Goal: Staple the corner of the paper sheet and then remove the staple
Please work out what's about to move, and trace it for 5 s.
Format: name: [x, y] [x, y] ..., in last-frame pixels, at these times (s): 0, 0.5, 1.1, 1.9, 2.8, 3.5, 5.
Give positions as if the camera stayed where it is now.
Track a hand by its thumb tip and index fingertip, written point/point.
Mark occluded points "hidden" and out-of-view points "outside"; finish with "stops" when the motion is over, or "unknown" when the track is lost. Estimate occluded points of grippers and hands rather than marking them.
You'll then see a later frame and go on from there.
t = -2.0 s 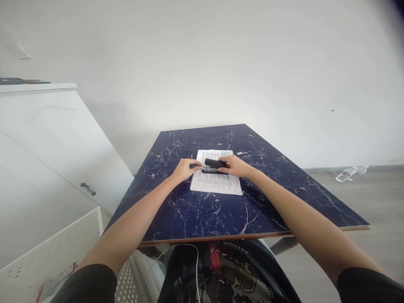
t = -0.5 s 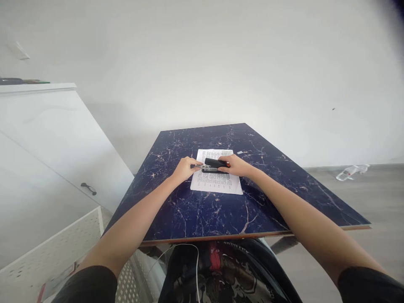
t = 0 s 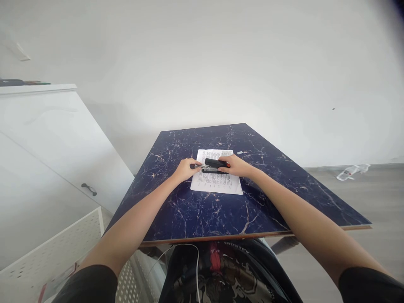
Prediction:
black stapler with orange button: [216, 166] [216, 165] [216, 165] [216, 165] [214, 170] [211, 171] [201, 185]
right hand: [218, 169]/[217, 166] [218, 169]/[218, 167] [219, 169]/[221, 168] [219, 169]/[221, 167] [222, 176]/[216, 166] [216, 177]/[211, 168] [202, 189]/[204, 185]

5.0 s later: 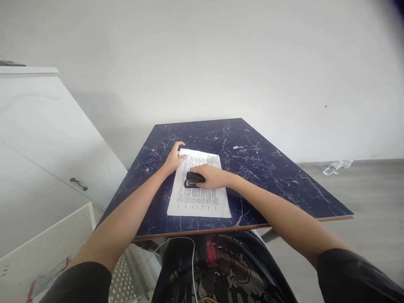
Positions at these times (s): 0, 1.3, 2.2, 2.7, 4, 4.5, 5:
black stapler with orange button: [197, 179] [235, 164] [230, 166] [230, 167] [227, 168] [228, 166] [235, 163]
right hand: [198, 184]/[200, 180] [221, 151]/[228, 159] [216, 155]/[223, 162] [215, 155]/[220, 163] [217, 161]/[219, 164] [216, 154]/[224, 163] [222, 152]/[230, 158]

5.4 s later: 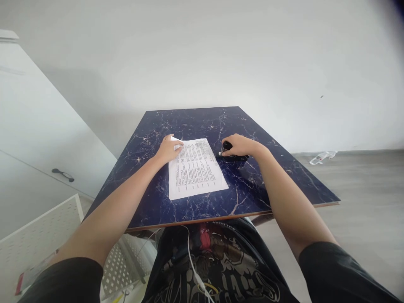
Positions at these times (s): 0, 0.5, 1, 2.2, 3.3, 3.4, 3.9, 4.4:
black stapler with orange button: [232, 152] [191, 159] [216, 164] [242, 158] [167, 161] [172, 161] [204, 154] [204, 153]
printed paper sheets: [194, 167] [197, 169] [221, 175] [242, 169] [167, 172] [173, 172] [208, 166] [208, 166]
left hand: [181, 148]/[183, 145] [170, 143]/[173, 141] [168, 145]/[172, 143] [145, 141]/[147, 137] [141, 139]/[141, 135] [140, 139]/[140, 135] [164, 136]/[166, 129] [180, 136]/[187, 138]
right hand: [222, 154]/[226, 150] [183, 157]/[188, 155] [207, 161]/[209, 157] [220, 143]/[218, 136] [164, 153]/[158, 146] [170, 156]/[162, 147] [201, 140]/[195, 132] [208, 160]/[202, 156]

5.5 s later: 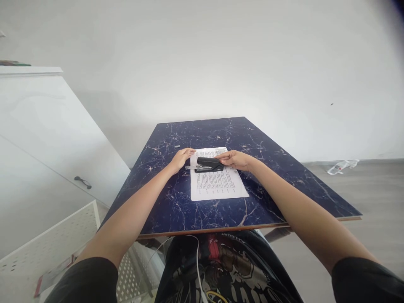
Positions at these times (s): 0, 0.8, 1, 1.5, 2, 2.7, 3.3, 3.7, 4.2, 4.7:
black stapler with orange button: [210, 165] [212, 153] [211, 153] [215, 164] [213, 165] [214, 165] [214, 165] [215, 165] [213, 163] [213, 162]
small strip of staples: [177, 146] [177, 146] [177, 146] hidden hidden hidden hidden [179, 148] [196, 156] hidden
small strip of staples: hidden hidden hidden [194, 149] [208, 155] [232, 147] [232, 144] stops
left hand: [192, 149]/[196, 152] [196, 149]/[199, 151] [197, 152]/[198, 153] [197, 150]/[198, 146] [208, 163]/[208, 157] [179, 152]/[180, 147] [179, 152]/[182, 151] [177, 147]/[181, 148] [198, 159]/[202, 156] [200, 166]/[204, 161]
right hand: [219, 162]/[213, 160] [218, 156]/[207, 154] [217, 157]/[206, 156] [218, 168]/[218, 164] [210, 158]/[208, 155] [238, 151]/[233, 151] [235, 151]/[231, 147] [217, 169]/[210, 158] [215, 168]/[214, 161] [216, 168]/[215, 162]

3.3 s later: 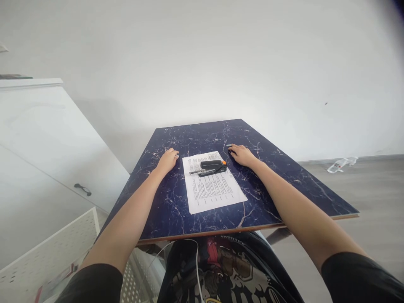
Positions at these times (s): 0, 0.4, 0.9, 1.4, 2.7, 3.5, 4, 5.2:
black stapler with orange button: [213, 167] [212, 168] [210, 165] [210, 165] [211, 165] [211, 164] [210, 164] [231, 158]
printed paper sheets: [211, 181] [211, 181] [211, 181] [211, 181] [211, 181] [211, 181] [210, 178] [202, 175]
small strip of staples: hidden [176, 152] [193, 160] hidden hidden hidden hidden hidden
left hand: [177, 156]/[180, 155] [175, 151]/[179, 152] [196, 163]/[200, 159] [198, 169]/[201, 164] [198, 171]/[200, 167] [202, 166]/[206, 161] [195, 159]/[191, 155] [190, 157]/[191, 152]
right hand: [232, 153]/[228, 150] [214, 172]/[207, 161] [213, 171]/[211, 164] [213, 171]/[212, 165] [213, 171]/[211, 164] [214, 172]/[209, 158] [207, 164]/[204, 157] [226, 147]/[233, 160]

